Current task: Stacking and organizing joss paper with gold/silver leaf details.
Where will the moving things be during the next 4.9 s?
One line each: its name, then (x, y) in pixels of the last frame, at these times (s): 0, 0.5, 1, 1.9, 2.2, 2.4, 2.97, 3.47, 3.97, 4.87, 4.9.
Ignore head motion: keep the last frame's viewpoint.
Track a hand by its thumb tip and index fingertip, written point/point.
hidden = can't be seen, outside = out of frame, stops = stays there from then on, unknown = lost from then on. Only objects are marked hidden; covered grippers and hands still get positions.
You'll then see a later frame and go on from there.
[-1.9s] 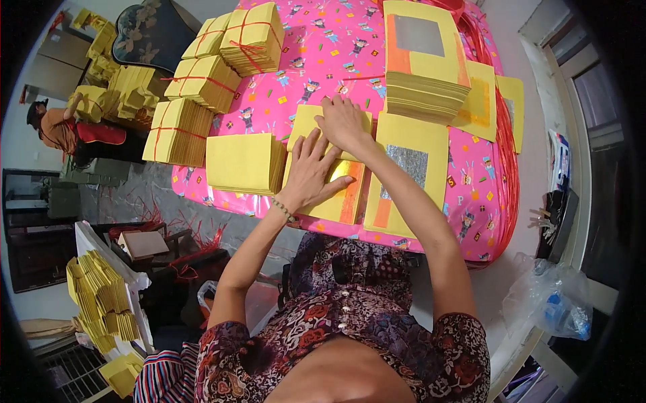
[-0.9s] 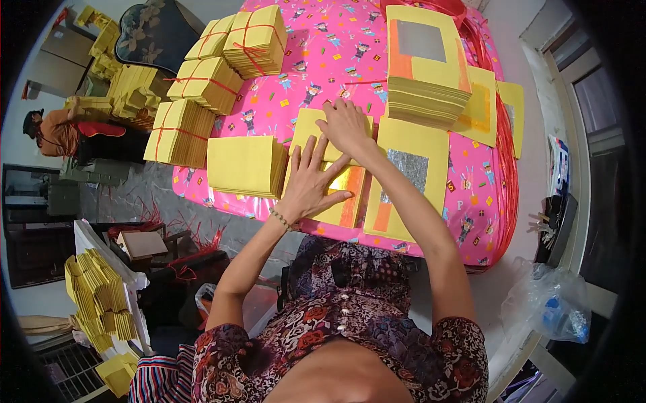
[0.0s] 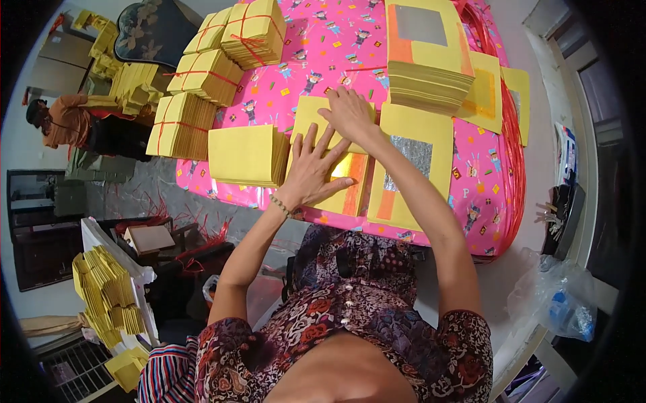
yellow gold-leaf joss paper sheets: (331, 124) (333, 123) (334, 121) (334, 121) (334, 121) (335, 121) (336, 120) (336, 118) (324, 102) (255, 146) (255, 146)
left hand: (355, 183)/(349, 140) (353, 186)/(347, 143) (342, 177)/(345, 136) (335, 168)/(336, 134) (335, 169)/(336, 135) (335, 168)/(335, 135) (332, 162)/(319, 130) (328, 147)/(309, 121) (325, 115)/(311, 106) (247, 158)/(221, 158) (248, 158)/(222, 158)
right hand: (321, 112)/(330, 95) (338, 140)/(343, 113) (351, 182)/(356, 146) (344, 178)/(345, 143) (342, 178)/(344, 142) (343, 177)/(344, 143) (349, 163)/(339, 141) (344, 144)/(347, 136) (343, 135)/(345, 116) (275, 129)/(278, 115) (275, 129)/(278, 115)

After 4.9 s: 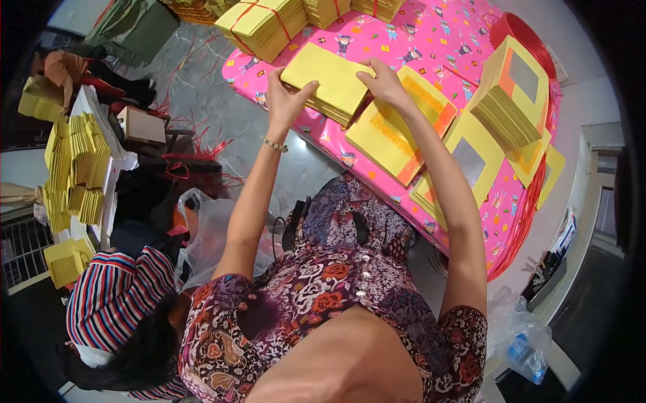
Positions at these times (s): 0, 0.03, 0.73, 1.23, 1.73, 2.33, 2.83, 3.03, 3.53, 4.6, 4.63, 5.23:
yellow gold-leaf joss paper sheets: (327, 77) (327, 77) (328, 77) (324, 88) (318, 96) (329, 78) (334, 75) stops
yellow gold-leaf joss paper sheets: (401, 123) (401, 123) (401, 123) (401, 123) (401, 123) (401, 123) (403, 116) (401, 115) (406, 113) stops
left hand: (317, 83)/(285, 70) (317, 83)/(285, 71) (316, 82)/(288, 65) (296, 91)/(282, 74) (310, 115)/(289, 91) (313, 92)/(303, 66) (374, 161)/(383, 148) (375, 158)/(383, 146) (377, 154)/(385, 145) (379, 153)/(391, 146) stops
right hand: (356, 73)/(362, 63) (355, 73)/(361, 64) (356, 77)/(363, 68) (346, 94)/(354, 81) (337, 107)/(343, 93) (411, 168)/(414, 152) (398, 175)/(407, 156) (400, 173)/(407, 163) (408, 161)/(411, 162) (408, 168)/(414, 159) (408, 170)/(415, 158) (405, 162)/(410, 154)

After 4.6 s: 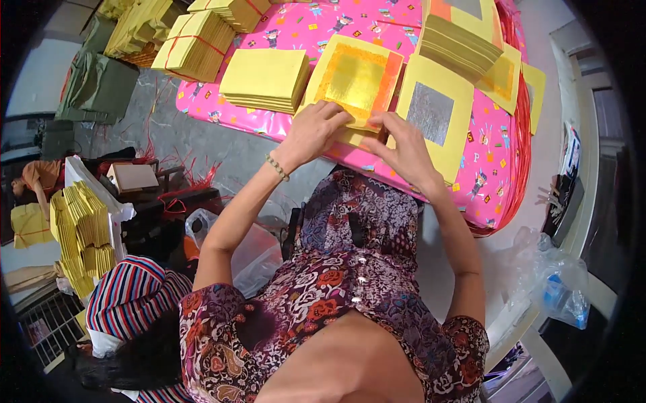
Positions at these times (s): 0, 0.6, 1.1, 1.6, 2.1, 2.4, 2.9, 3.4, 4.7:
yellow gold-leaf joss paper sheets: (354, 82) (354, 80) (356, 66) (357, 69) (356, 69) (357, 68) stops
left hand: (338, 131)/(349, 119) (337, 129)/(348, 115) (360, 115)/(368, 85) (373, 110)/(374, 76) (375, 109)/(375, 75) (378, 114)/(375, 77) (379, 116)/(374, 79) (376, 126)/(378, 87) (372, 121)/(374, 83)
right hand: (370, 138)/(374, 123) (366, 131)/(367, 121) (387, 69)/(393, 60) (386, 56)/(390, 45) (359, 52)/(363, 47) (357, 52)/(360, 44) (357, 55)/(359, 44) (356, 55)/(359, 45) (370, 127)/(382, 92)

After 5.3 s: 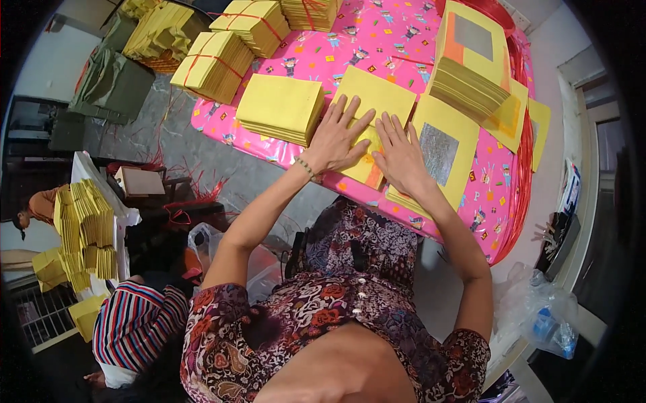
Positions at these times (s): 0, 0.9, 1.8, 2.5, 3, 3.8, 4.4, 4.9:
yellow gold-leaf joss paper sheets: (372, 98) (376, 96) (350, 75) (286, 95) (286, 104) (287, 96) (280, 99) (280, 99)
left hand: (369, 144)/(373, 111) (365, 125)/(359, 94) (333, 87)/(312, 73) (261, 101)/(245, 94) (264, 108)/(250, 100) (255, 102)/(245, 92) (340, 176)/(348, 163) (353, 175)/(357, 165)
right hand: (375, 153)/(381, 120) (384, 126)/(385, 112) (391, 88)/(402, 66) (313, 93)/(321, 75) (314, 100)/(322, 79) (352, 112)/(351, 102) (374, 185)/(379, 169) (376, 172)/(385, 168)

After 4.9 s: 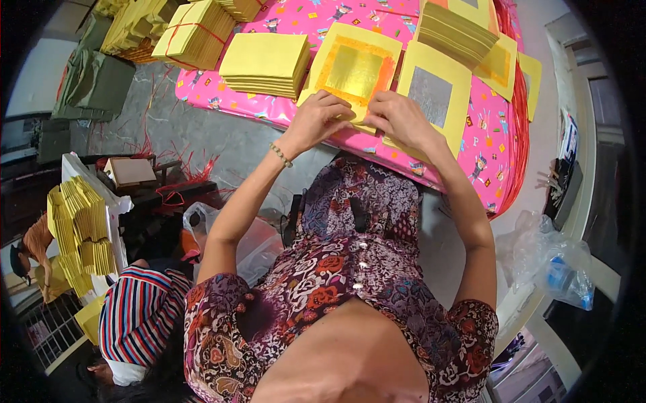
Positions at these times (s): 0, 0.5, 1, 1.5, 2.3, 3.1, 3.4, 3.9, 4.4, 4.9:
yellow gold-leaf joss paper sheets: (352, 73) (351, 71) (352, 70) (354, 66) (357, 51) (350, 56) stops
left hand: (346, 126)/(349, 115) (347, 124)/(348, 114) (347, 122)/(348, 113) (353, 109)/(351, 97) (372, 94)/(376, 57) (374, 92)/(372, 59) (373, 93)/(371, 61) (370, 90)/(367, 60) (360, 75)/(367, 63) (361, 80)/(366, 65)
right hand: (369, 120)/(378, 117) (368, 116)/(376, 115) (368, 116)/(379, 115) (369, 112)/(376, 102) (387, 47)/(395, 41) (349, 39)/(356, 34) stops

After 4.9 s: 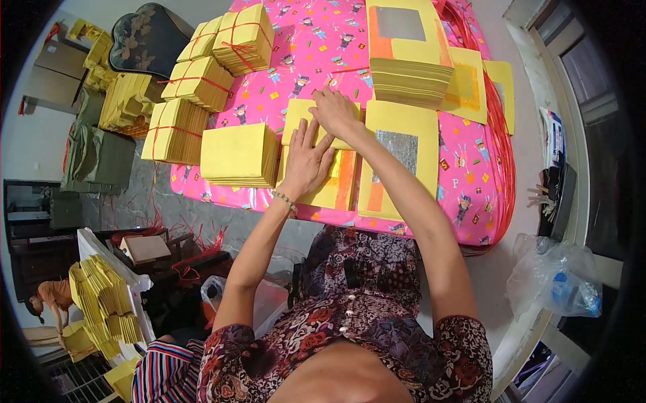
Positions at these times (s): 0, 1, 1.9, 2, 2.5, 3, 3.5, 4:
yellow gold-leaf joss paper sheets: (321, 123) (322, 120) (323, 120) (325, 119) (323, 116) (326, 111) (315, 102) (243, 134)
left hand: (331, 150)/(333, 133) (328, 161)/(329, 132) (323, 163)/(315, 134) (325, 162)/(318, 133) (327, 154)/(316, 128) (329, 137)/(299, 128) (319, 120)/(295, 112) (223, 147)/(207, 143)

